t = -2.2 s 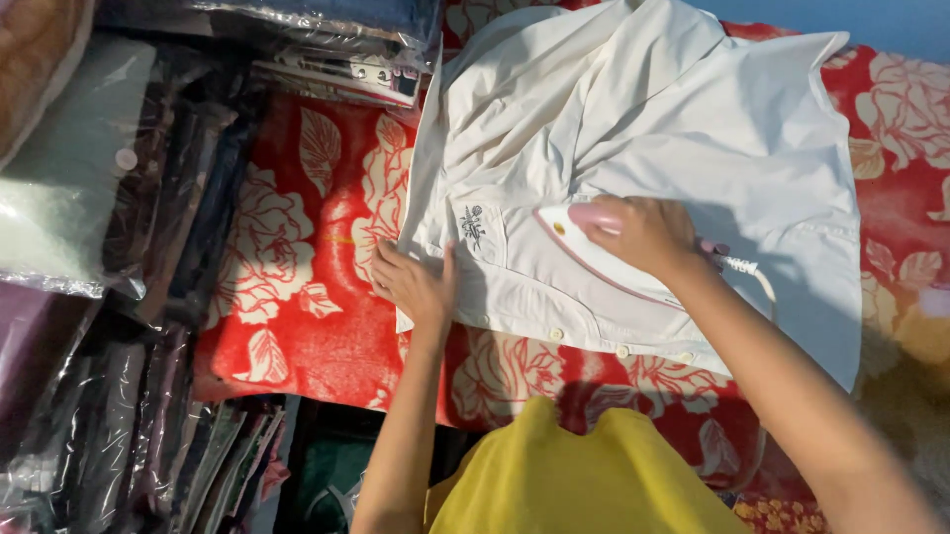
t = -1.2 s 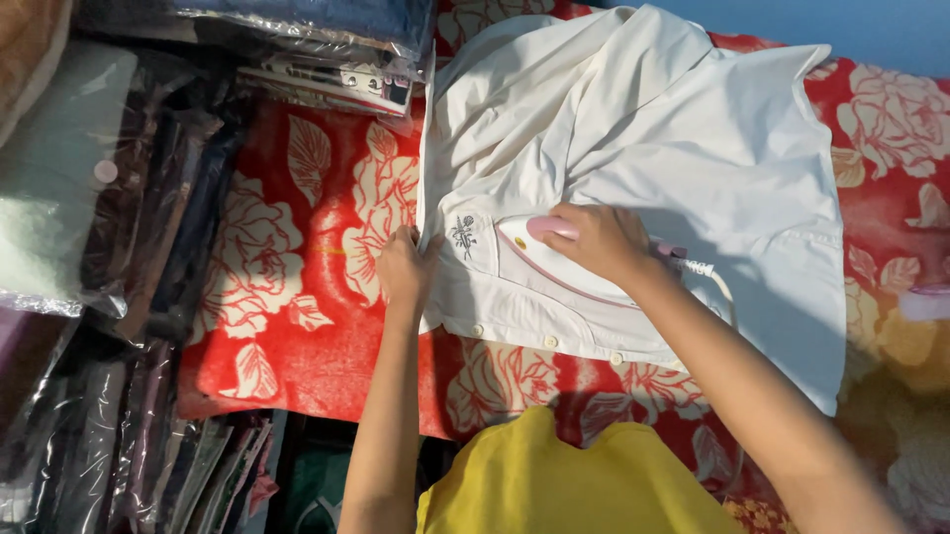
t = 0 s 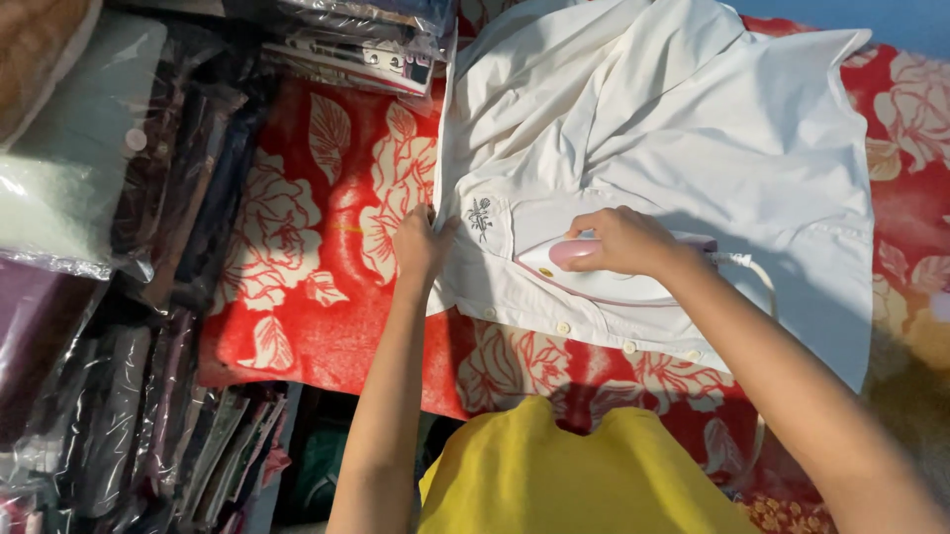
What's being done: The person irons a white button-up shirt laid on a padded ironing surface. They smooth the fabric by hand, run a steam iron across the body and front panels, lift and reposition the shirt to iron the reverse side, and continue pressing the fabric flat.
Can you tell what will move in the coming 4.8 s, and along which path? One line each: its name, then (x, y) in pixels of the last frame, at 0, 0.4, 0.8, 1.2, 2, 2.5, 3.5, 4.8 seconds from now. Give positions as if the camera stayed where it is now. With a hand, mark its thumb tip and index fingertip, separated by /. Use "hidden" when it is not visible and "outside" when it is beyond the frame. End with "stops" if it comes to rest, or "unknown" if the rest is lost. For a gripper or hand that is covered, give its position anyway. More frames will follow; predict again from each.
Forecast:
white and pink steam iron: (612, 266) (609, 271) (638, 281) (652, 290) (614, 283) (596, 264) (545, 268) (525, 248)
left hand: (456, 223)/(433, 225) (456, 223)/(433, 225) (456, 223)/(433, 225) (455, 226)/(431, 224) (454, 223)/(430, 224) (456, 225)/(431, 224) (414, 219)/(399, 204) (448, 250)/(428, 232)
right hand: (568, 273)/(568, 245) (563, 270)/(565, 243) (593, 272)/(596, 248) (612, 292)/(613, 262) (565, 277)/(570, 249) (554, 238)/(567, 217) (497, 250)/(508, 229) (477, 228)/(490, 207)

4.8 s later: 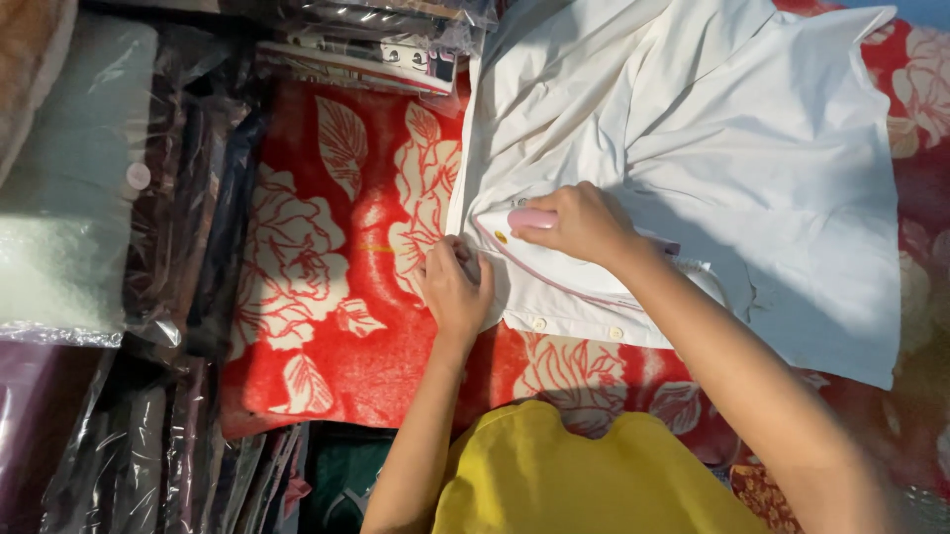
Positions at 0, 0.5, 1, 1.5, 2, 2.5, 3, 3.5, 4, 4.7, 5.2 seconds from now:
white and pink steam iron: (570, 252) (579, 259) (575, 260) (649, 256) (895, 317) (938, 341) (945, 346) (918, 352) outside outside outside
white button-up shirt: (675, 175) (675, 175) (675, 175) (675, 175) (675, 175) (675, 175) (675, 175) (675, 175) (665, 195) (795, 228) (761, 197)
left hand: (481, 258)/(460, 241) (478, 259)/(464, 246) (477, 259)/(462, 245) (477, 262)/(460, 247) (475, 254)/(462, 249) (728, 356)/(707, 298) (726, 352)/(696, 290) (725, 358)/(698, 296) (486, 264)/(429, 261) (698, 286)/(678, 313) (553, 222)/(544, 180)
right hand: (518, 235)/(526, 209) (529, 253)/(532, 221) (518, 251)/(521, 217) (585, 242)/(589, 207) (836, 250)/(840, 250) (882, 281)/(882, 272) (884, 282)/(890, 275) (860, 276)/(868, 292) outside (676, 378)/(731, 328) (625, 338)/(678, 307)

